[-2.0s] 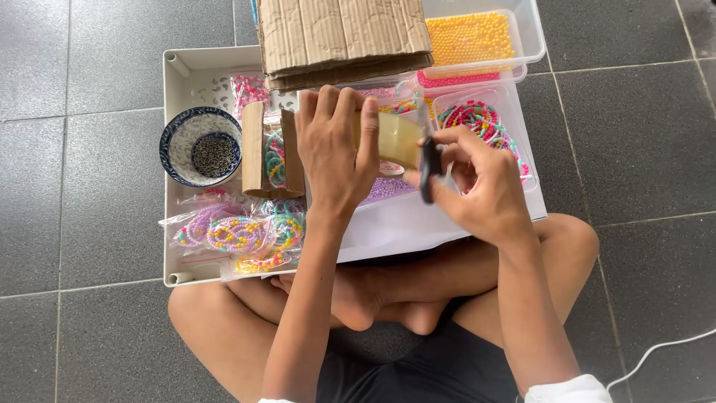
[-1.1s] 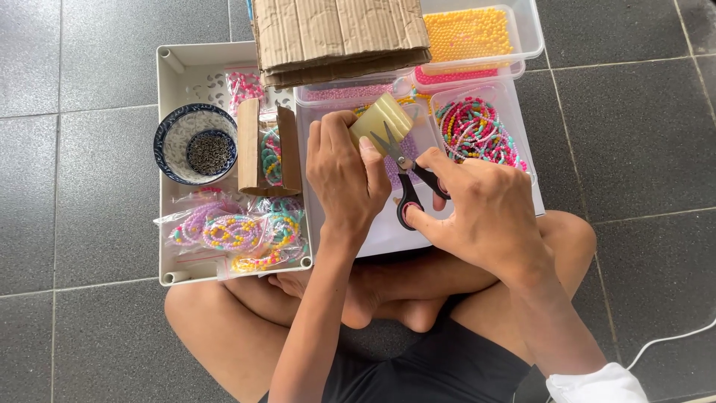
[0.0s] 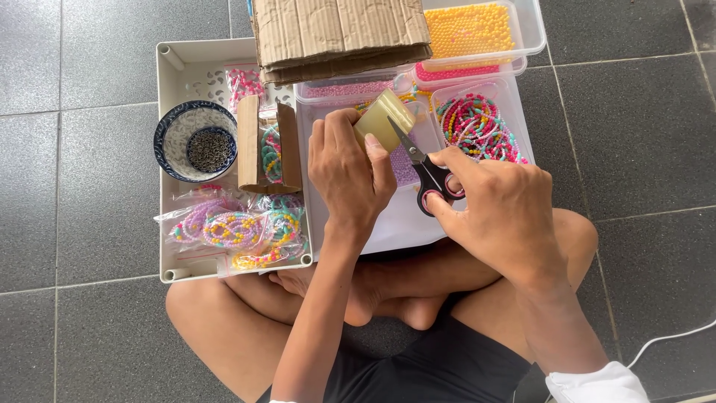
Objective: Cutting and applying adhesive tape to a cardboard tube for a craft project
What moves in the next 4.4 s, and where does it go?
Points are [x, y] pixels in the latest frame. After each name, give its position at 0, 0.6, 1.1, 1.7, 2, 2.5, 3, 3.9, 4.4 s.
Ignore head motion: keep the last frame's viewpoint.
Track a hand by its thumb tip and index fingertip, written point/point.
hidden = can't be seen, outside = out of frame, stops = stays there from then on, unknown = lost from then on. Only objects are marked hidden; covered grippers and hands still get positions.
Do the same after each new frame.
roll of clear yellowish tape: [384, 121] [382, 124] [379, 129] [381, 134] [389, 129] [379, 126] [398, 133] [400, 142] [397, 134]
black and pink scissors: [423, 166] [432, 101] [400, 99] [399, 103] [421, 91] [435, 95] [438, 121] stops
left hand: [372, 141]/[364, 121] [372, 141]/[357, 100] [386, 142]/[360, 99] [390, 145]/[364, 98] [392, 146]/[373, 99] [366, 103]/[367, 106] [392, 126]/[394, 117] [399, 108]/[394, 109] [396, 119]/[395, 112]
right hand: [435, 192]/[437, 160] [410, 136]/[435, 101] [413, 129]/[414, 91] [406, 133]/[413, 97] [414, 140]/[426, 88] [398, 135]/[406, 86] [398, 158]/[415, 111] stops

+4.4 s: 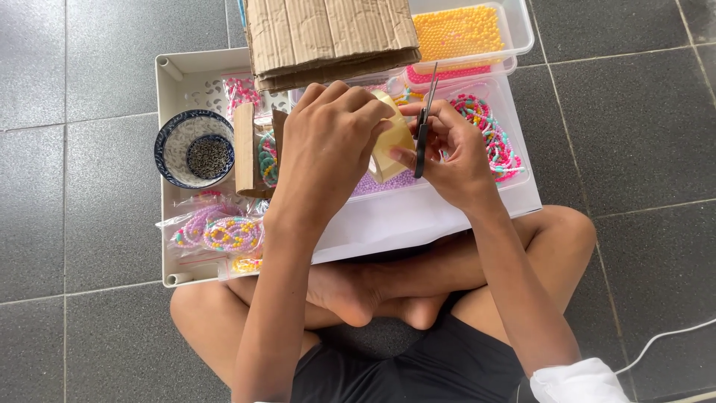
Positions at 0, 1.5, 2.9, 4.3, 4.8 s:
left hand: [386, 122]/[384, 115] [391, 115]/[385, 112] [386, 100]/[374, 105] [387, 104]/[379, 110] [383, 120]/[381, 113]

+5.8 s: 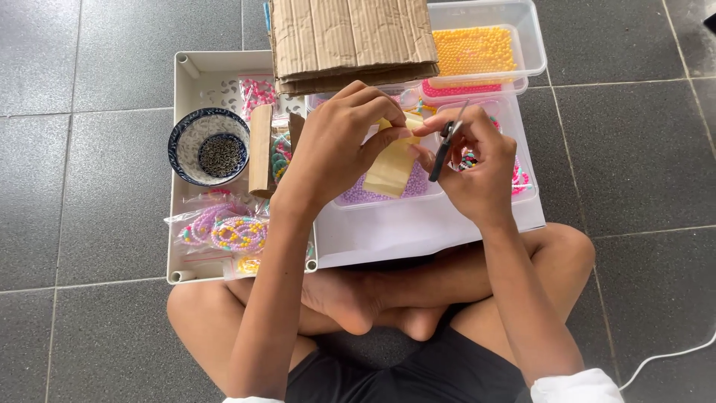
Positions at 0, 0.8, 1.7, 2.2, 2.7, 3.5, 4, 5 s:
black and pink scissors: [447, 140] [454, 134] [441, 129] [429, 123] [430, 126] [415, 145] [425, 144] [476, 94]
left hand: [403, 129]/[395, 128] [418, 165]/[402, 99] [423, 165]/[388, 116] [419, 166]/[384, 120] [418, 167]/[385, 120] [421, 169]/[388, 136] [424, 164]/[395, 137] [416, 164]/[391, 152]
right hand: [406, 146]/[431, 126] [418, 152]/[442, 116] [429, 121]/[435, 117] [416, 132]/[431, 110] [423, 123]/[428, 116] [430, 140]/[416, 127] [439, 137]/[421, 127] [424, 117]/[443, 93]

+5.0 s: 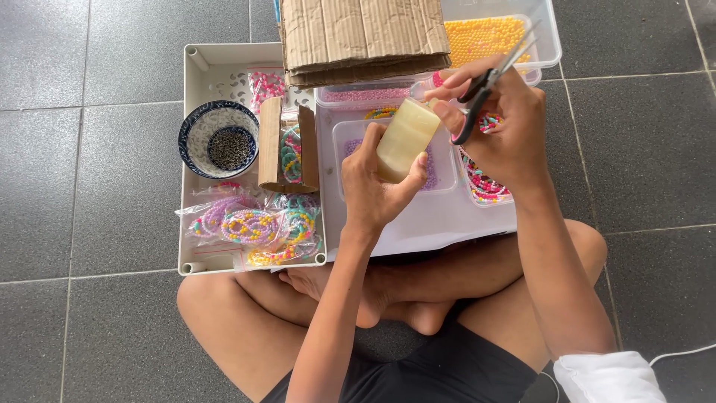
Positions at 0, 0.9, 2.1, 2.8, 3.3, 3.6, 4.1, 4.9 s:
roll of clear yellowish tape: [406, 140] [406, 147] [398, 148] [398, 159] [406, 152] [411, 150] [400, 149] [402, 149]
black and pink scissors: [484, 87] [468, 107] [492, 75] [486, 77] [484, 111] [459, 140] [437, 151] [436, 162]
left hand: [422, 160]/[397, 147] [422, 170]/[395, 155] [399, 158]/[376, 104] [423, 129]/[423, 113] [420, 107]/[417, 103] [417, 104]/[422, 100] [402, 88]/[408, 77] [411, 67]/[418, 56]
right hand: [431, 111]/[450, 86] [424, 114]/[451, 102] [436, 110]/[463, 79] [430, 124]/[457, 81] [438, 134]/[466, 94] [408, 163]/[443, 120] [395, 180]/[426, 122] [398, 192]/[422, 145]

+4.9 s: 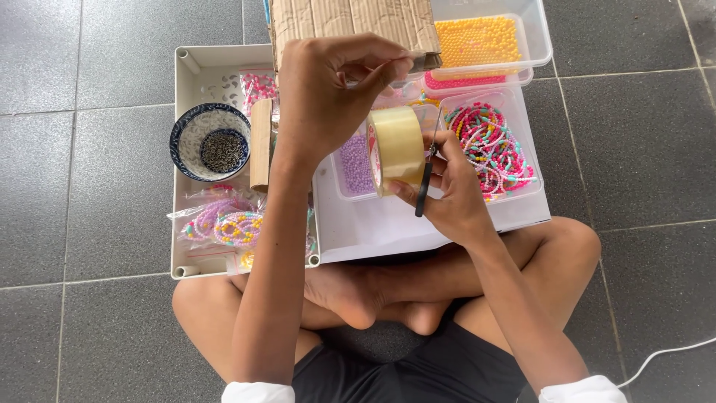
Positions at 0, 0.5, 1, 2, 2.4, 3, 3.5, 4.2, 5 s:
black and pink scissors: [430, 162] [417, 179] [462, 159] [444, 129] [450, 121] [444, 150] [428, 145] [431, 128] [457, 125]
strip of clear tape: hidden hidden hidden hidden hidden hidden hidden [338, 75] [367, 115]
left hand: [402, 68]/[409, 57] [388, 38]/[390, 26] [408, 75]/[410, 59] [409, 74]/[426, 63] [405, 71]/[429, 60] [418, 63]/[427, 51] [420, 63]/[432, 51] [303, 86]/[358, 64] [341, 122]/[377, 112]
right hand: [392, 193]/[415, 146] [377, 204]/[404, 161] [435, 192]/[446, 139] [480, 140]/[443, 110] [491, 130]/[449, 101] [453, 182]/[476, 157] [456, 167]/[478, 151] [425, 152]/[462, 135] [465, 163]/[477, 117]

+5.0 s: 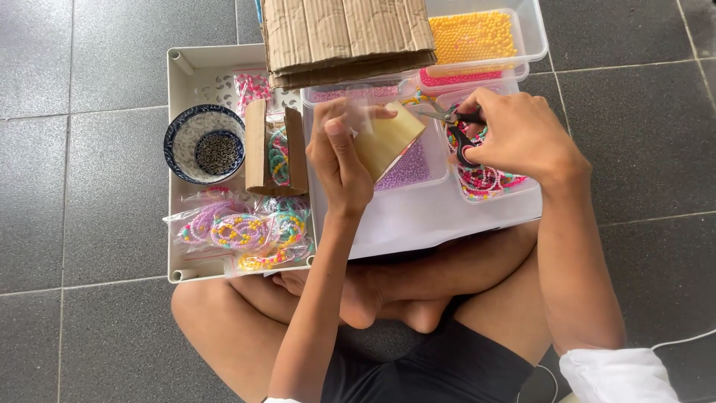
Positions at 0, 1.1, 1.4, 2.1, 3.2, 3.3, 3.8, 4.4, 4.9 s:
black and pink scissors: [451, 123] [432, 154] [433, 153] [420, 158] stops
strip of clear tape: [358, 115] [332, 99] [334, 98] [336, 102] [328, 110] [328, 111] [332, 110] [326, 105] [342, 94]
left hand: [331, 123]/[368, 112] [321, 127]/[380, 126] [327, 127]/[365, 94] [337, 130]/[383, 118] [316, 142]/[350, 106] [316, 142]/[345, 100] [322, 142]/[347, 101] [326, 141]/[368, 117] [353, 123]/[349, 81]
right hand: [460, 161]/[470, 114] [446, 165]/[446, 159] [444, 167]/[443, 161] [422, 160]/[440, 153] [421, 143]/[415, 145] [430, 136]/[425, 133] [450, 97]/[435, 101] [425, 97]/[421, 89] [419, 102]/[414, 95]

